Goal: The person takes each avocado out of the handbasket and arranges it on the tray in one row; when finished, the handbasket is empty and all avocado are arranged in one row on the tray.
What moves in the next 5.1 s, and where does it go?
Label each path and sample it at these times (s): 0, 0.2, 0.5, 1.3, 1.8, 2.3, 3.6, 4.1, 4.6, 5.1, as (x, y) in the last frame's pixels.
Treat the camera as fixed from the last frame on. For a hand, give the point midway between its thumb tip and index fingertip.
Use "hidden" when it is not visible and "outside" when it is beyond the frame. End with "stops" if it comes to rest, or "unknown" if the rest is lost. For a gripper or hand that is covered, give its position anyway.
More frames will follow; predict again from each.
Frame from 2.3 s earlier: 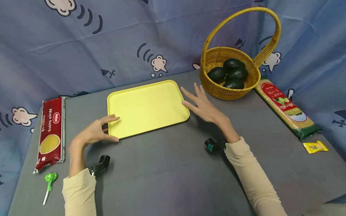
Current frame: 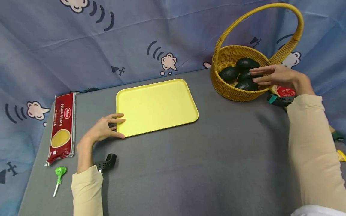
dark green avocado: (247, 86) (247, 86) (247, 86) (235, 84) (233, 82) (233, 82) (243, 73) (244, 71) (227, 77) (208, 83)
right hand: (257, 78) (256, 78) (251, 80) (240, 83) (239, 82) (240, 82) (253, 72) (255, 69) (239, 75) (218, 81)

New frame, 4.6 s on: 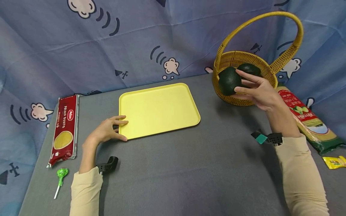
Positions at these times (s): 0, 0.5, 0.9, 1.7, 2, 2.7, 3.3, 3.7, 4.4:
dark green avocado: (229, 81) (211, 87) (194, 91) (165, 94) (159, 93) (155, 95) (146, 95) (137, 98) (133, 99)
right hand: (241, 79) (220, 85) (204, 89) (175, 93) (170, 91) (164, 93) (155, 93) (146, 96) (141, 97)

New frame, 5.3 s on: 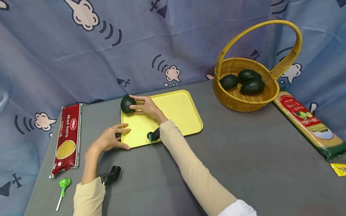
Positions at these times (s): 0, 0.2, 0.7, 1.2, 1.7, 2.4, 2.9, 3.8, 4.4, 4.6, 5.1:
dark green avocado: (252, 86) (252, 86) (252, 86) (252, 86) (252, 86) (252, 86) (248, 87) (247, 90) (247, 86) (248, 83) (248, 81)
right hand: (136, 102) (134, 102) (137, 102) (160, 93) (195, 93) (264, 77) (263, 81) (251, 83) (253, 79) (254, 78) (255, 76)

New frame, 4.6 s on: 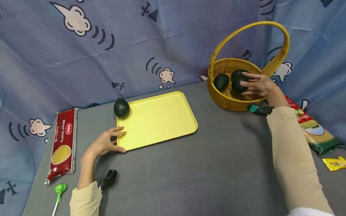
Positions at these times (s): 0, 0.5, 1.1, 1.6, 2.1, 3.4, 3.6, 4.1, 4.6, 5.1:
dark green avocado: (240, 83) (240, 81) (235, 80) (203, 92) (176, 101) (147, 100) (143, 101) (136, 102) stops
right hand: (246, 78) (247, 76) (245, 78) (213, 91) (185, 97) (153, 96) (148, 97) (143, 99) stops

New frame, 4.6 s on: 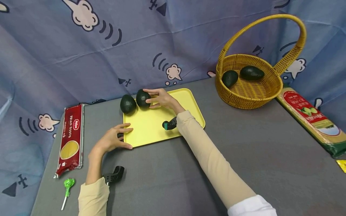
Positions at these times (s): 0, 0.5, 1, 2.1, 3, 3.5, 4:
right hand: (151, 96) (151, 95) (162, 92) (240, 79) (263, 70) (256, 68) unknown

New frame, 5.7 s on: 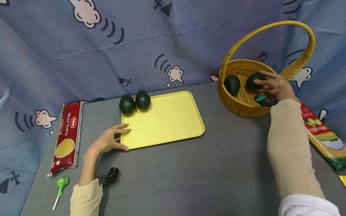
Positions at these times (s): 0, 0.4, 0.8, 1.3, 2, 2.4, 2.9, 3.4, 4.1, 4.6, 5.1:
dark green avocado: (256, 82) (257, 82) (256, 83) (256, 86) (237, 95) (213, 100) (196, 105) (185, 105) (180, 97) (175, 97) (166, 96)
right hand: (263, 76) (262, 77) (262, 78) (264, 82) (247, 91) (223, 97) (205, 102) (194, 103) (187, 94) (182, 95) (174, 94)

